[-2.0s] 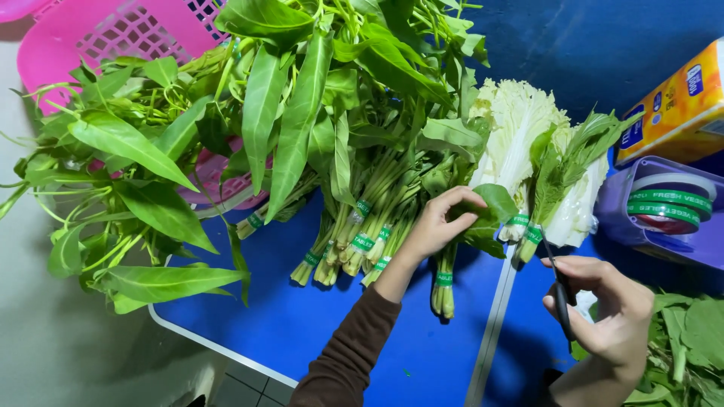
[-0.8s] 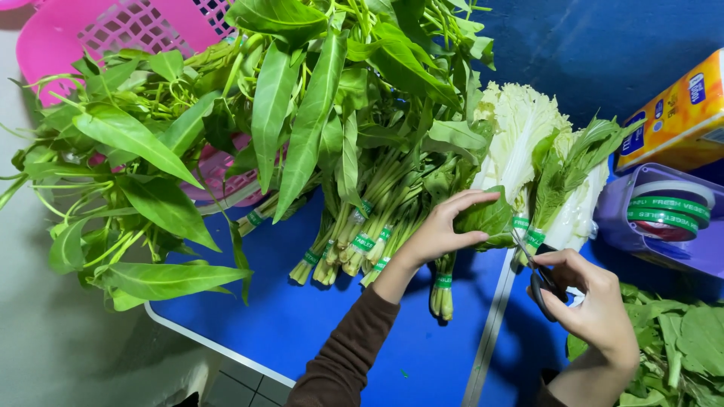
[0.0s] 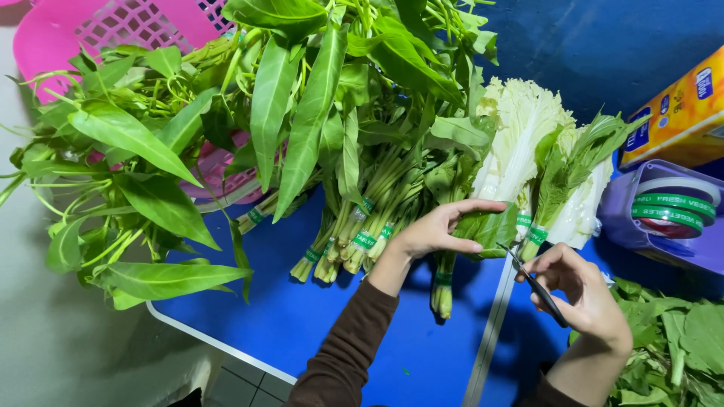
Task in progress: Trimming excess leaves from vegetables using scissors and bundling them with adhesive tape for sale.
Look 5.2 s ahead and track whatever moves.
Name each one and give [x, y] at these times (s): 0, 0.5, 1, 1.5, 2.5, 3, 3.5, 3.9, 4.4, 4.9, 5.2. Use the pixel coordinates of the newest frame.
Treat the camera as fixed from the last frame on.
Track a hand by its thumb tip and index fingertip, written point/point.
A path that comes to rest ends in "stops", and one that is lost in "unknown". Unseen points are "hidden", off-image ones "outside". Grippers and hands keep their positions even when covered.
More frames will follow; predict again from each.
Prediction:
black-handled scissors: [533, 283] [527, 279] [527, 279] [528, 279] [526, 279] [521, 279] [521, 278] [514, 277] [510, 273] [525, 278] [528, 277]
left hand: [483, 251]/[504, 207] [485, 254]/[506, 213] [484, 253]/[506, 211] [485, 252]/[506, 210] [485, 254]/[506, 210] [486, 259]/[511, 218] [485, 261]/[510, 217] [485, 266]/[512, 224] [487, 272]/[515, 227] [485, 260]/[508, 208] [487, 260]/[509, 206]
right hand: [529, 291]/[539, 276] [523, 288]/[534, 272] [522, 293]/[535, 271] [523, 296]/[538, 267] [518, 299]/[533, 261] [512, 294]/[525, 257] [513, 295]/[529, 256] [508, 291]/[520, 254] [503, 289]/[516, 250] [515, 288]/[525, 247] [516, 300]/[511, 247]

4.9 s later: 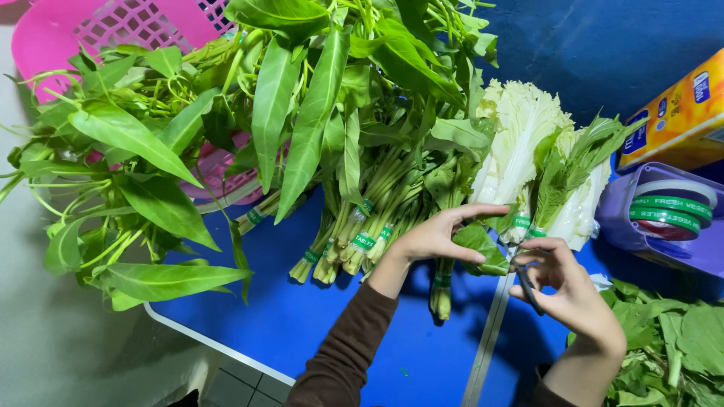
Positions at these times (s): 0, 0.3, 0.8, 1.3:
black-handled scissors: [525, 280] [528, 279] [636, 271] hidden
broad green leaf piece: [505, 218] [508, 214] [687, 213] [723, 261]
left hand: [485, 263]/[508, 211] [487, 263]/[509, 208] [487, 244]/[505, 206] [488, 240]/[493, 228]
right hand: [514, 290]/[524, 249] [516, 302]/[511, 250] [617, 266]/[687, 221] outside

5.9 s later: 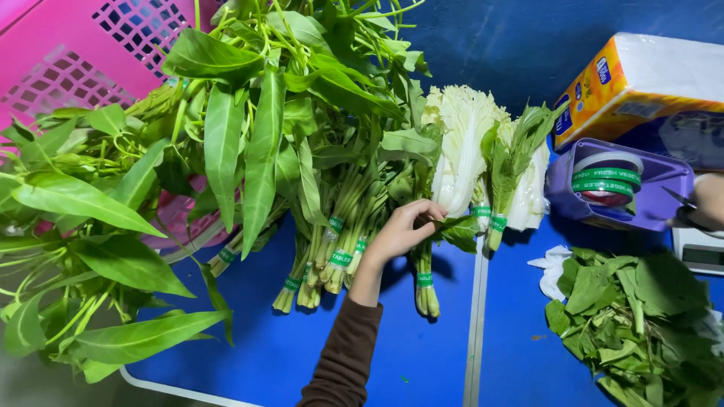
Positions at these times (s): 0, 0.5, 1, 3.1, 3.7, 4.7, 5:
black-handled scissors: hidden hidden hidden [627, 331] [434, 267] [535, 243] [524, 214]
taped bundle of leafy greens: [425, 237] [428, 235] [427, 235] [418, 241] [415, 251] [463, 211] [460, 205]
left hand: [438, 225]/[441, 222] [437, 225]/[443, 222] [434, 226]/[440, 221] [432, 227]/[438, 221] [422, 219]/[422, 209] [451, 183]/[447, 165] [445, 183]/[452, 161]

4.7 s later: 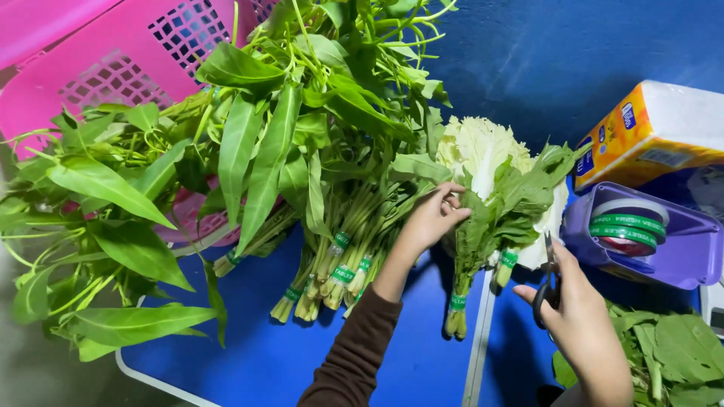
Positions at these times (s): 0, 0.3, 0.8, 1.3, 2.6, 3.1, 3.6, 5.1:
black-handled scissors: [550, 283] [540, 251] [516, 216] [536, 236] [494, 286] [504, 290] [495, 292] [495, 286]
taped bundle of leafy greens: [477, 241] [475, 235] [478, 235] [480, 234] [470, 234] [468, 235] stops
left hand: [467, 211]/[465, 193] [461, 210]/[470, 189] [484, 218]/[491, 185] [483, 228]/[470, 210] [459, 224]/[459, 211] [452, 226]/[470, 217] [455, 232]/[476, 224] [468, 253]/[471, 243]
right hand: [518, 294]/[549, 238] [518, 262]/[547, 211] [496, 215]/[516, 206] [511, 232]/[532, 222] [488, 296]/[476, 257] [505, 304]/[493, 266] [492, 302]/[481, 270] [492, 295]/[486, 281]

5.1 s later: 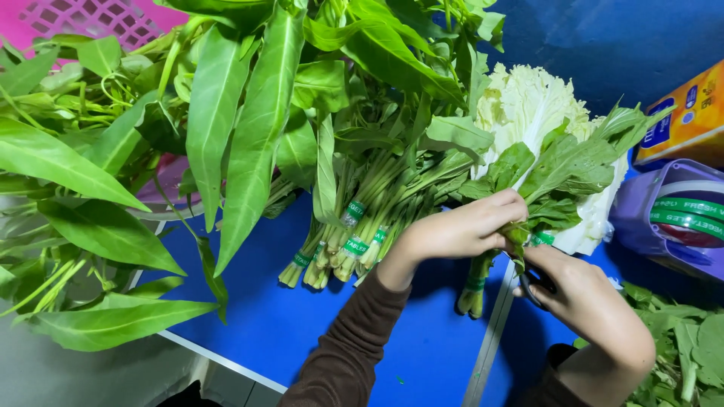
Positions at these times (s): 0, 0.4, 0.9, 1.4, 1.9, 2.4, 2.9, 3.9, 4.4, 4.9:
black-handled scissors: [529, 279] [564, 300] [631, 269] [626, 293] [672, 309] [548, 266] [556, 267] [538, 269] [532, 257] [604, 275]
taped bundle of leafy greens: [501, 223] [529, 219] [512, 213] [520, 209] [515, 211] [510, 205] [512, 206] [505, 206] [506, 207] [533, 207]
crumpled green leaf: [515, 237] [500, 181] [507, 195] [557, 252] hidden hidden hidden hidden hidden hidden
left hand: [505, 242]/[511, 232] [512, 194]/[501, 182] [524, 209]/[512, 192] [534, 240]/[544, 205] [512, 199]/[495, 172] [503, 183]/[502, 139] [518, 197]/[533, 149] [471, 202]/[509, 162] [480, 199]/[506, 156] [526, 253]/[610, 217]
right hand: [525, 289]/[520, 272] [550, 325]/[544, 277] [588, 286]/[631, 251] [589, 306]/[620, 279] [623, 313]/[677, 287] [534, 288]/[548, 246] [537, 291]/[555, 246] [517, 292]/[533, 247] [511, 279]/[529, 236] [571, 284]/[613, 247]

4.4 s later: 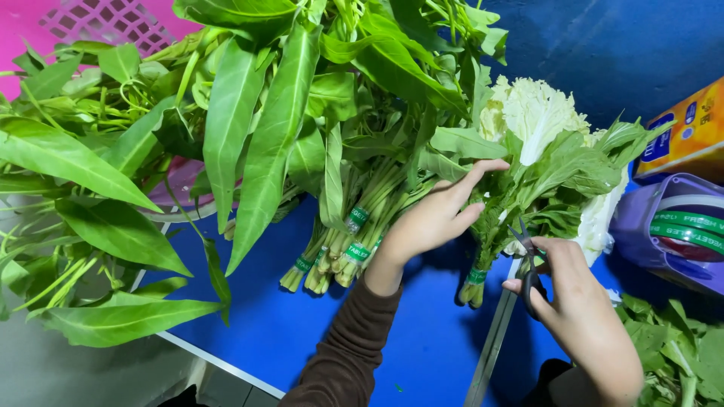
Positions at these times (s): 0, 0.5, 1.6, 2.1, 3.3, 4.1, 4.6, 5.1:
black-handled scissors: [529, 266] [601, 285] [542, 278] [524, 277] [520, 267] [522, 255] [513, 245] [589, 286]
taped bundle of leafy greens: [505, 215] [531, 216] [515, 216] [511, 216] [517, 211] [511, 210] [509, 209] [515, 214]
left hand: [479, 207]/[505, 166] [524, 261]/[606, 227] [482, 219]/[519, 172] [488, 239]/[521, 185] [506, 220]/[538, 185] [487, 195]/[501, 189] [468, 204]/[496, 208] [482, 185]/[503, 181]
right hand: [508, 287]/[527, 245] [568, 293]/[609, 257] [524, 301]/[539, 258] [523, 306]/[513, 260] [569, 275]/[502, 253] [560, 252]/[502, 244] [540, 240]/[492, 232] [620, 300]/[574, 253]

